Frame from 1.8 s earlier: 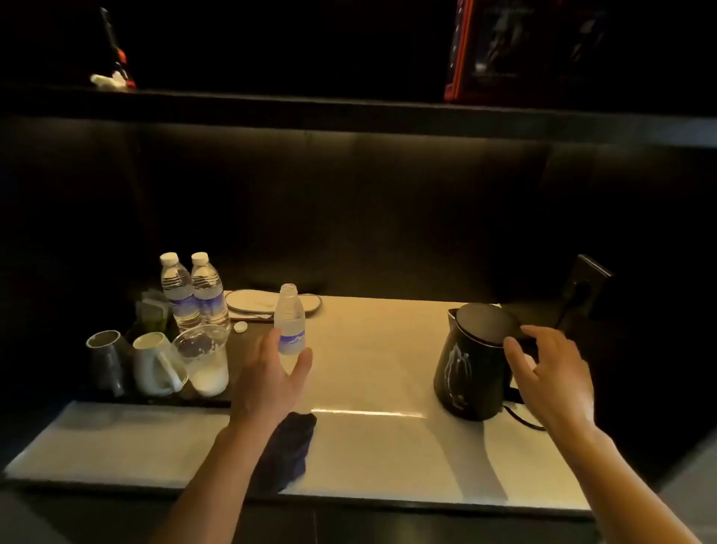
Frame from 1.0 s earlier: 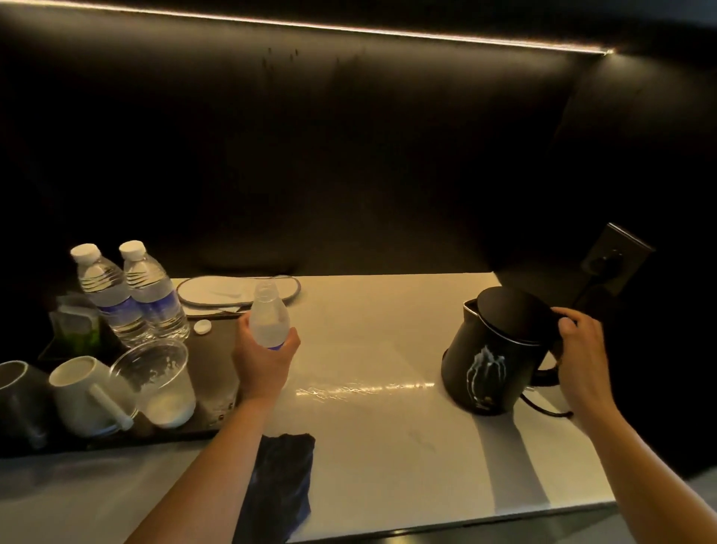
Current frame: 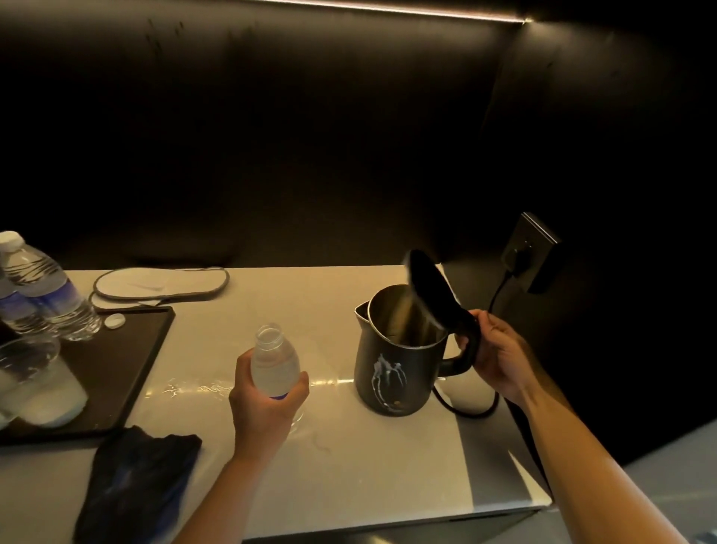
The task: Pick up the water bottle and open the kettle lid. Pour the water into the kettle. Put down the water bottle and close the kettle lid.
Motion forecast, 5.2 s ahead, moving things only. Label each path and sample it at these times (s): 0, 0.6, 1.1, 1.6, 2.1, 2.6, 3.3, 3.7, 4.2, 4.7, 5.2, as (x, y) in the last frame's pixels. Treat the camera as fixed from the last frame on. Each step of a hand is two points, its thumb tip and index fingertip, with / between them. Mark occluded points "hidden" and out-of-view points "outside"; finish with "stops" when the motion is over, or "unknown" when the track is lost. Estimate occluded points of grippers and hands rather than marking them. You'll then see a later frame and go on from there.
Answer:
uncapped clear water bottle: (277, 376) (281, 371) (321, 326) (313, 301) (308, 294) (312, 296) (315, 298) (309, 313) (290, 323) (271, 333) (272, 337)
left hand: (308, 378)/(273, 352) (314, 374)/(273, 343) (349, 347)/(344, 294) (338, 322)/(352, 281) (332, 318)/(345, 281) (334, 320)/(345, 283) (334, 325)/(343, 286) (340, 331)/(344, 287) (315, 324)/(296, 293) (297, 330)/(259, 307) (359, 332)/(367, 318)
right hand: (479, 317)/(461, 323) (439, 315)/(445, 280) (464, 303)/(451, 283) (464, 305)/(462, 275) (464, 303)/(465, 272) (463, 303)/(467, 275) (463, 302)/(466, 277) (463, 303)/(464, 277) (462, 305)/(452, 279) (477, 303)/(454, 276) (457, 288)/(449, 255)

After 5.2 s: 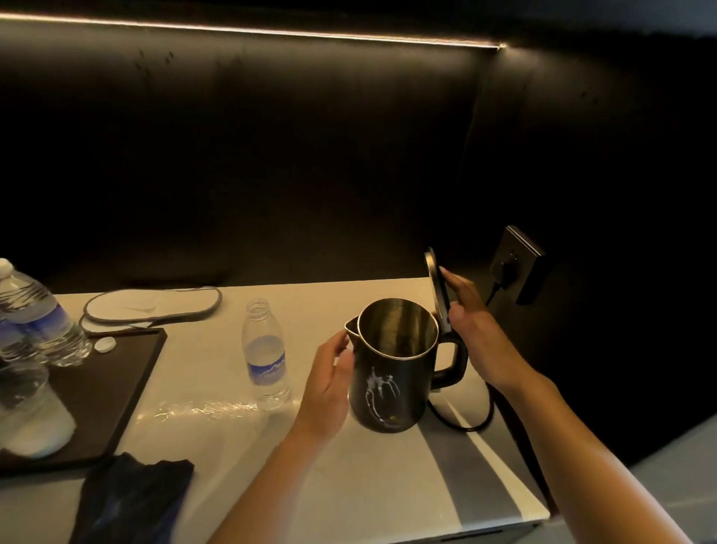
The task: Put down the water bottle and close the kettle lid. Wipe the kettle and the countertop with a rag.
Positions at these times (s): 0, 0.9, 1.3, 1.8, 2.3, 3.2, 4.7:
dark cloth rag: (132, 499) (84, 528) (113, 502) (313, 371) (334, 356) (320, 340) (329, 338)
left hand: (351, 348)/(358, 335) (195, 459)/(179, 448) (174, 491)/(168, 471) (335, 348)/(328, 320) (344, 356)/(350, 347) (357, 347)/(345, 326) (351, 339)/(370, 336)
right hand: (444, 303)/(436, 270) (387, 348)/(404, 294) (383, 347)/(408, 297) (385, 340)/(414, 297) (402, 325)/(414, 297) (420, 309)/(401, 296) (416, 299)/(400, 295)

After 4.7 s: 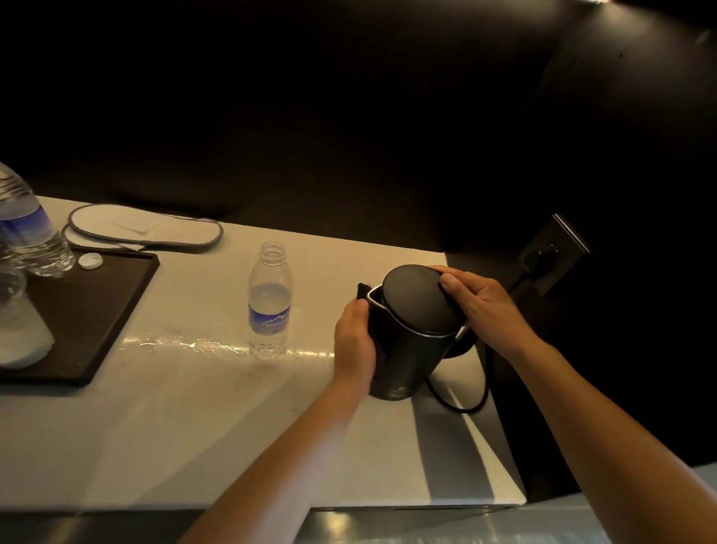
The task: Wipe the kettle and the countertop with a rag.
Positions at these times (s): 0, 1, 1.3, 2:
dark cloth rag: (365, 301) (355, 347) (381, 339) (397, 433)
left hand: (365, 303)/(383, 303) (356, 348)/(346, 327) (387, 340)/(360, 320) (442, 470)/(425, 427)
right hand: (445, 273)/(427, 266) (444, 313)/(451, 297) (448, 313)/(454, 292) (455, 307)/(449, 289)

